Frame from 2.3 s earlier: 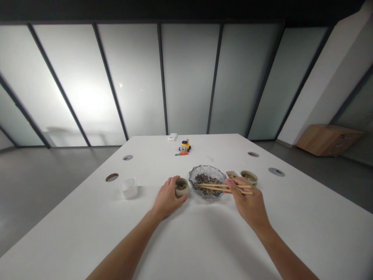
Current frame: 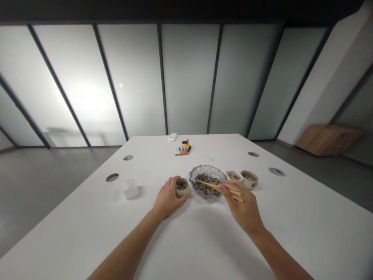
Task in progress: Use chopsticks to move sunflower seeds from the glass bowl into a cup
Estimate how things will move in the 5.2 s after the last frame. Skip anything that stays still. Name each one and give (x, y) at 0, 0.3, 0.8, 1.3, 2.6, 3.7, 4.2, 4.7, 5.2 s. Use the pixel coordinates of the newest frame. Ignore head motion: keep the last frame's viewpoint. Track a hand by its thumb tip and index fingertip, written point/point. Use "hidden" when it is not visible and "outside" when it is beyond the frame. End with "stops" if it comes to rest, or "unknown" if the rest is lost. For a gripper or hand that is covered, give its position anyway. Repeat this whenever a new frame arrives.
pair of wooden chopsticks: (221, 189) (222, 189) (216, 195) (221, 193) (226, 186) (225, 189) (224, 190) (227, 188) (214, 191)
right hand: (221, 186)/(218, 189) (221, 186)/(219, 191) (221, 194)/(216, 198) (220, 188)/(220, 195) (227, 182)/(225, 187) (225, 183)/(225, 191) (224, 185)/(224, 191) (229, 183)/(227, 188) (221, 187)/(216, 193)

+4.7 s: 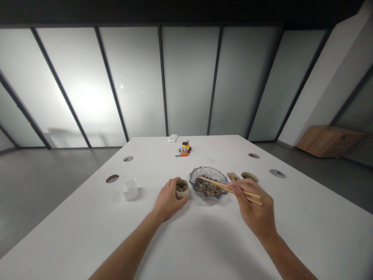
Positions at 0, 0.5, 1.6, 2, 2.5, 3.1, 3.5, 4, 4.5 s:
pair of wooden chopsticks: (229, 189) (216, 193) (226, 191) (223, 191) (227, 190) (225, 191) (225, 192) (226, 192) (221, 192)
right hand: (232, 184)/(229, 190) (224, 189)/(219, 194) (227, 185)/(226, 192) (228, 188)/(222, 192) (228, 185)/(225, 189) (225, 186)/(223, 191) (223, 188)/(222, 192) (223, 188)/(222, 194) (226, 189)/(222, 194)

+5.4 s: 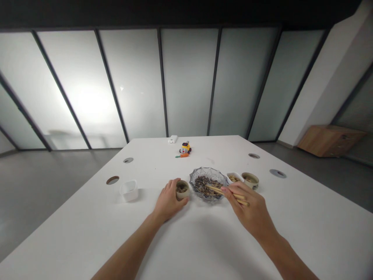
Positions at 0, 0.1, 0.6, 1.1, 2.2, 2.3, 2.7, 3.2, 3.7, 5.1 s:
pair of wooden chopsticks: (227, 193) (227, 193) (228, 194) (219, 201) (225, 197) (224, 196) (226, 194) (223, 196) stops
right hand: (224, 189)/(224, 197) (225, 189)/(225, 196) (228, 191)/(226, 196) (220, 202)/(214, 199) (223, 191)/(224, 200) (223, 191)/(224, 200) (227, 190)/(224, 196) (222, 192)/(220, 197) (224, 191)/(222, 196) (226, 193)/(221, 197)

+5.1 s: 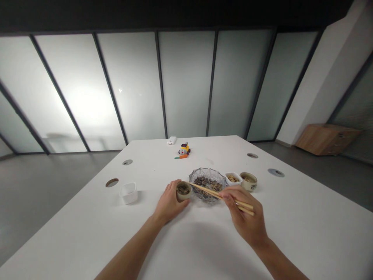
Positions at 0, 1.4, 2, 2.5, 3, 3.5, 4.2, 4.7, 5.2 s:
right hand: (225, 193)/(220, 197) (231, 189)/(224, 195) (224, 188)/(223, 195) (225, 188)/(223, 194) (224, 192)/(219, 197) (218, 192)/(217, 197) (226, 192)/(221, 196) (227, 189)/(224, 194) (220, 189)/(219, 196)

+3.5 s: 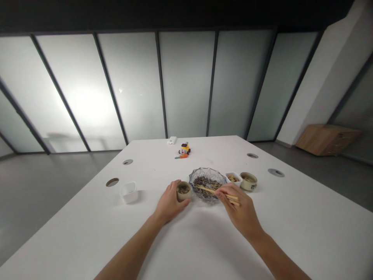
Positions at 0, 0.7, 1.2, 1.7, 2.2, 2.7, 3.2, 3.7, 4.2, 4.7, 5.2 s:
right hand: (218, 191)/(216, 196) (225, 191)/(221, 195) (227, 188)/(223, 193) (219, 188)/(218, 195) (223, 187)/(220, 193) (224, 187)/(221, 195) (226, 184)/(222, 191) (227, 184)/(222, 191) (221, 188)/(219, 194) (222, 191)/(217, 196) (224, 189)/(225, 197)

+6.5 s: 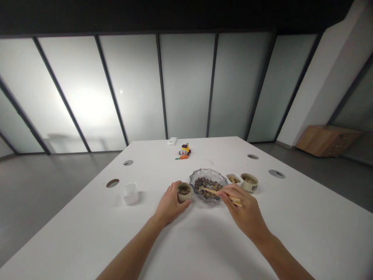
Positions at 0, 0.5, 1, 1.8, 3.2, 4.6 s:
right hand: (220, 192)/(218, 198) (218, 195)/(216, 198) (221, 193)/(219, 198) (227, 190)/(224, 195) (231, 187)/(229, 195) (225, 191)/(225, 198)

